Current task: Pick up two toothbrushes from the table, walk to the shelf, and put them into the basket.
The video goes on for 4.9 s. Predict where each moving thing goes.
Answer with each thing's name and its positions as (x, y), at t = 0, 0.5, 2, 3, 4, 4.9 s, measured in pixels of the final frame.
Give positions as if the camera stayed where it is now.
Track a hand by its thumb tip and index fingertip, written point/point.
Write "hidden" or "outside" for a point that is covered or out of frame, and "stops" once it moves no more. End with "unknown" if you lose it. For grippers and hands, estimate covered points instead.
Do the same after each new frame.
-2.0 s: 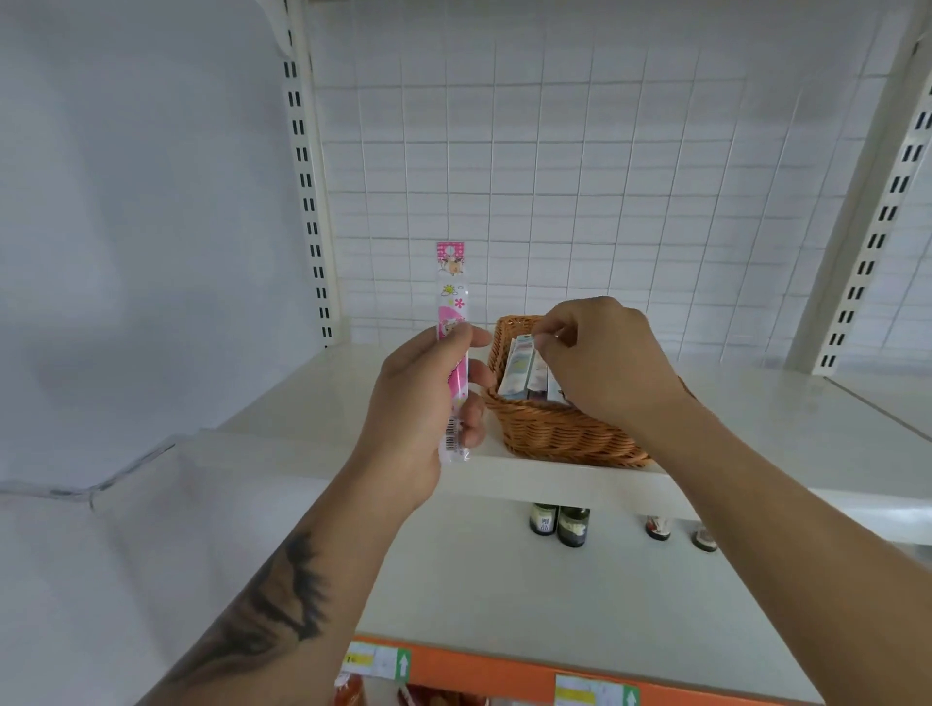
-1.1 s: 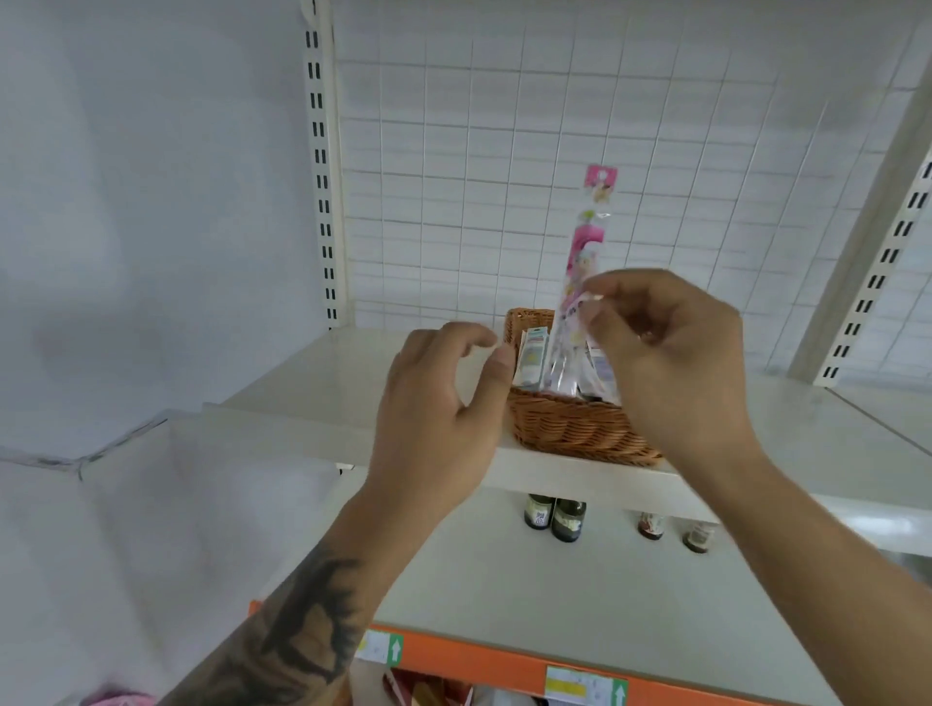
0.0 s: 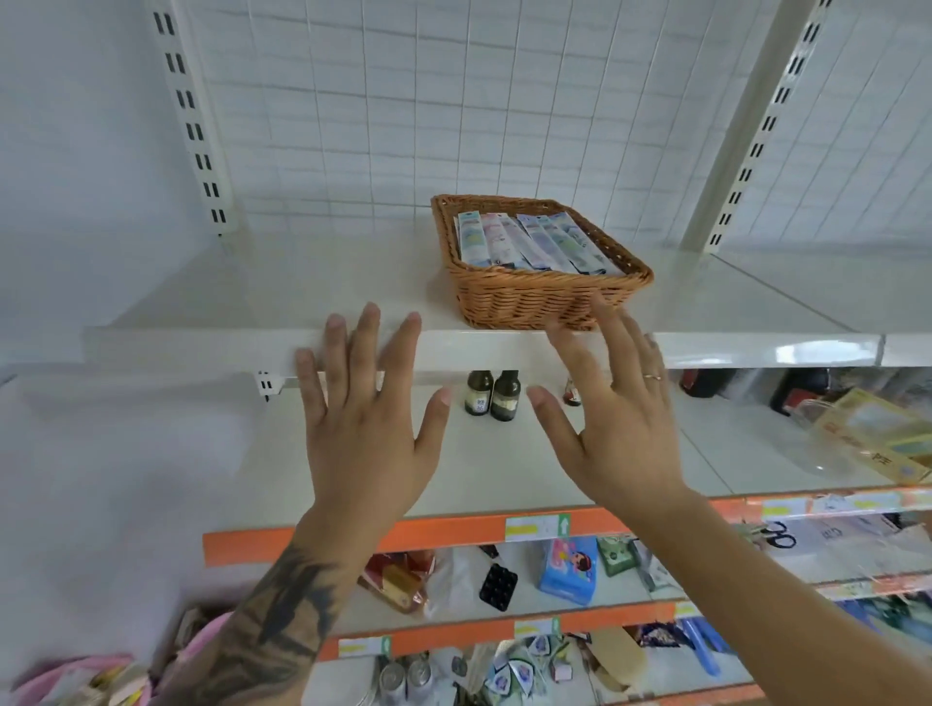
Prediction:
left hand: (437, 390)/(404, 324) outside unknown
right hand: (539, 384)/(558, 329) outside/(545, 671) unknown

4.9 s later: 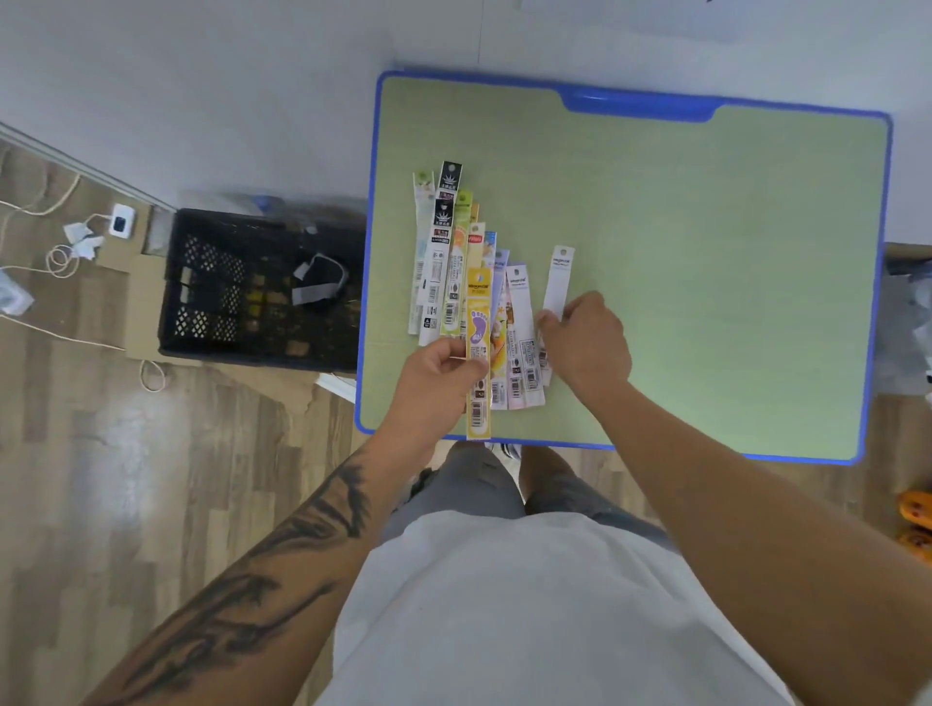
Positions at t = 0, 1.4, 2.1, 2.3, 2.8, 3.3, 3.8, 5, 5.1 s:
yellow packaged toothbrush with purple footprint: (478, 354) outside outside outside outside outside hidden hidden hidden
white packaged toothbrush: (553, 309) outside outside outside outside outside hidden hidden hidden
left hand: (482, 363)/(487, 359) outside outside outside outside outside unknown
right hand: (550, 308)/(568, 317) outside outside outside outside outside unknown

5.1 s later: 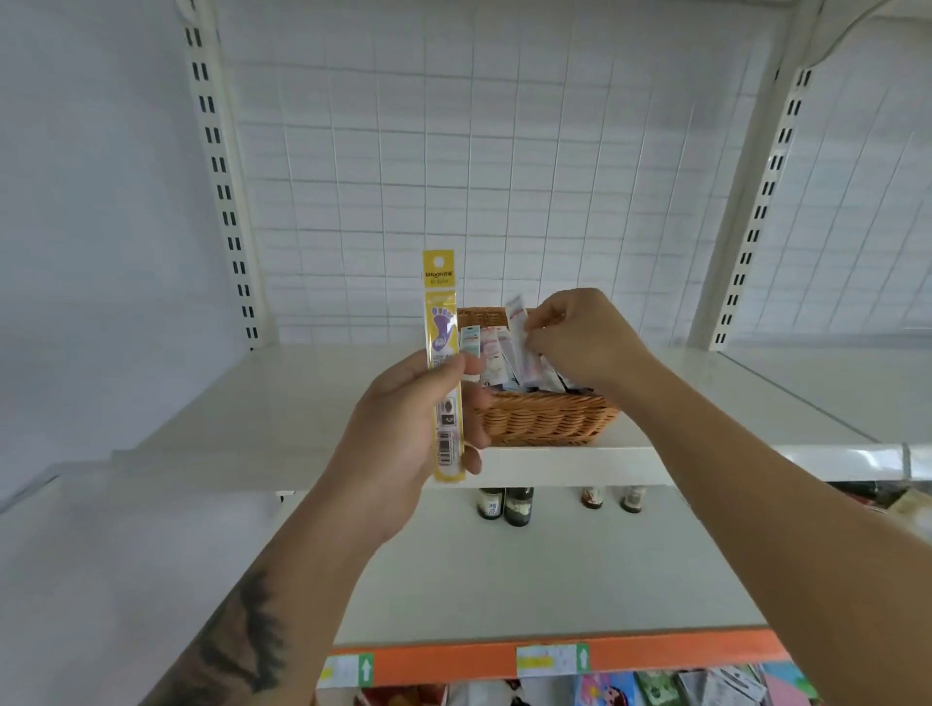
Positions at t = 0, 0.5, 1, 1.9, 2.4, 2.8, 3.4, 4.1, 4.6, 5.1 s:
yellow packaged toothbrush with purple footprint: (443, 364) (476, 397) (552, 374) (535, 359) (567, 381) hidden hidden hidden hidden hidden
left hand: (460, 366)/(487, 373) (452, 373)/(512, 411) (525, 406)/(560, 417) (449, 506)/(439, 440) (447, 570)/(419, 503) outside unknown
right hand: (545, 335)/(527, 335) (545, 384)/(535, 380) (547, 445)/(550, 421) (547, 343)/(537, 351) (513, 574)/(501, 515) outside unknown

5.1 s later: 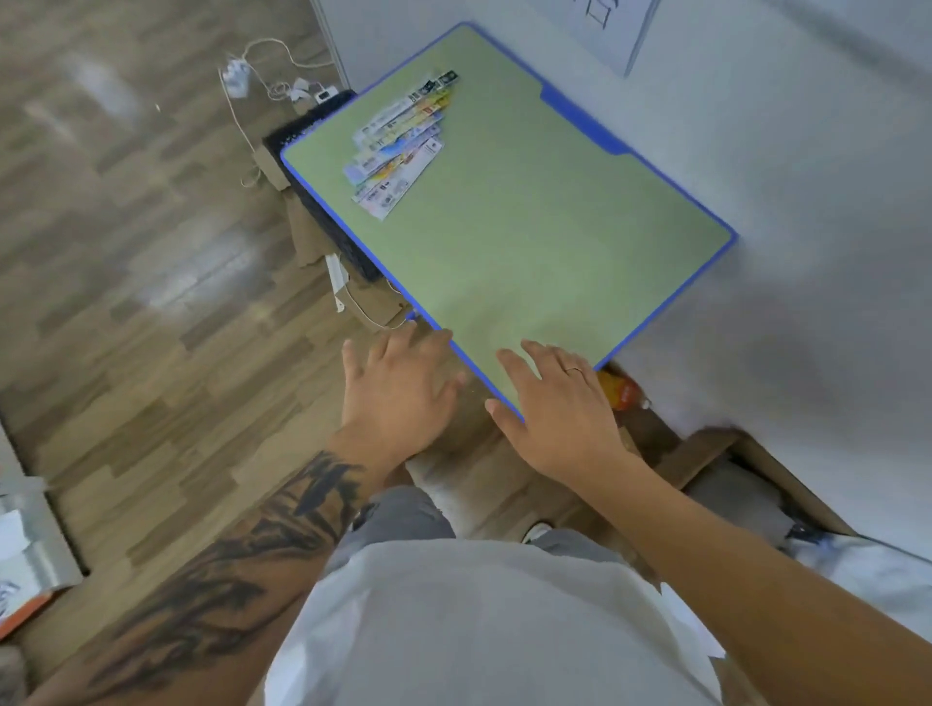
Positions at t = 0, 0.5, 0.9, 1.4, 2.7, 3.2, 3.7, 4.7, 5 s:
white packaged toothbrush: (406, 179) (406, 179) (405, 173) (413, 177) (367, 134) (404, 233) (331, 601) outside outside
lavender packaged toothbrush: hidden hidden hidden hidden (417, 186) (419, 297) (304, 648) outside outside
left hand: (461, 369)/(447, 327) (361, 210)/(361, 181) (357, 177)/(364, 153) (375, 147)/(380, 123) (374, 122)/(372, 126) (398, 235)/(408, 232) (313, 623)/(332, 633) outside outside
right hand: (496, 401)/(511, 361) (400, 238)/(419, 228) (393, 167)/(412, 177) (412, 181)/(414, 183) (404, 189)/(397, 189) (410, 288)/(419, 298) (273, 634)/(287, 629) outside outside

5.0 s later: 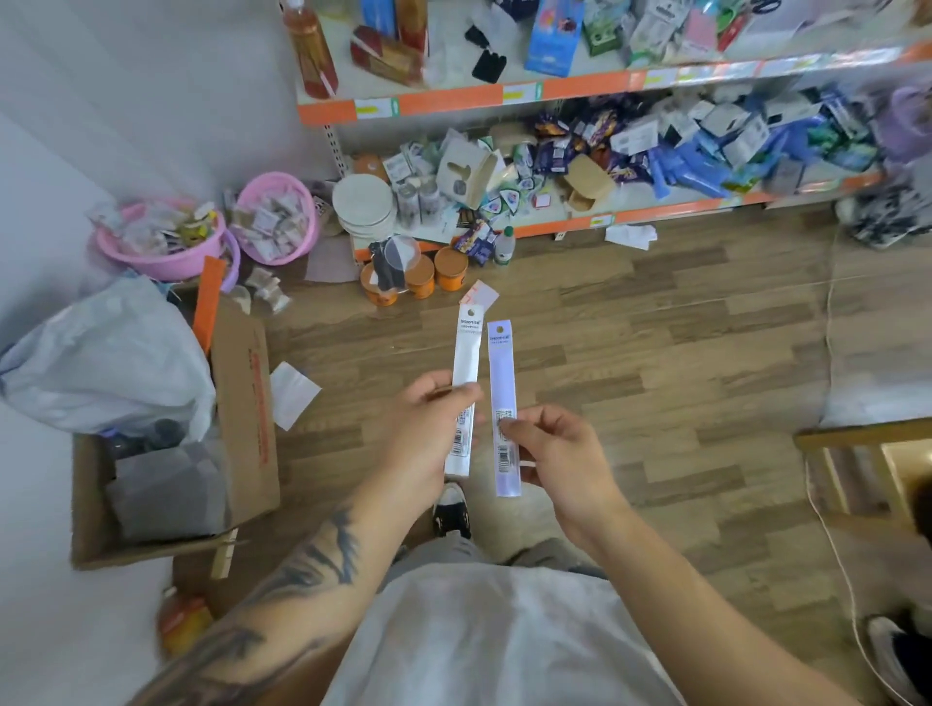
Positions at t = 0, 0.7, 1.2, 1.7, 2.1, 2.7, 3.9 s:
white packaged toothbrush: (465, 389) (548, 172) outside outside outside outside outside
lavender packaged toothbrush: (504, 408) (583, 189) outside outside outside outside outside
left hand: (478, 389)/(474, 378) (558, 172)/(557, 163) outside outside outside outside outside
right hand: (505, 425)/(504, 431) (594, 196)/(589, 203) outside outside outside outside outside

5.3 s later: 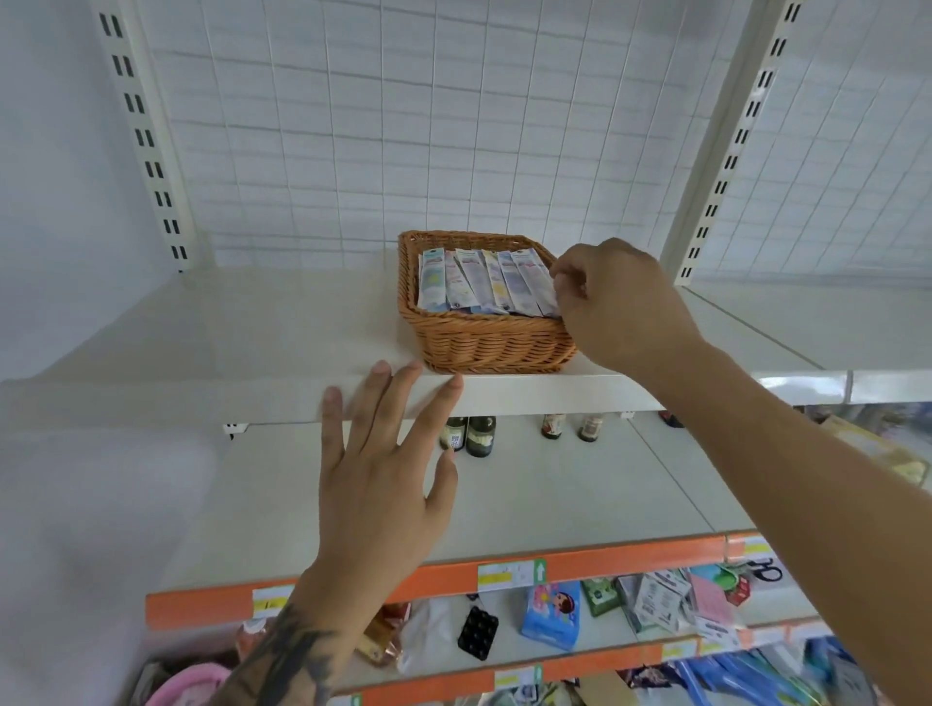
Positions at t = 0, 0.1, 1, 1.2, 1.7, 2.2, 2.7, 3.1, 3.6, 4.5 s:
left hand: (440, 449)/(444, 378) (441, 455)/(444, 381) outside outside unknown
right hand: (569, 271)/(555, 278) (568, 281)/(561, 273) outside outside unknown

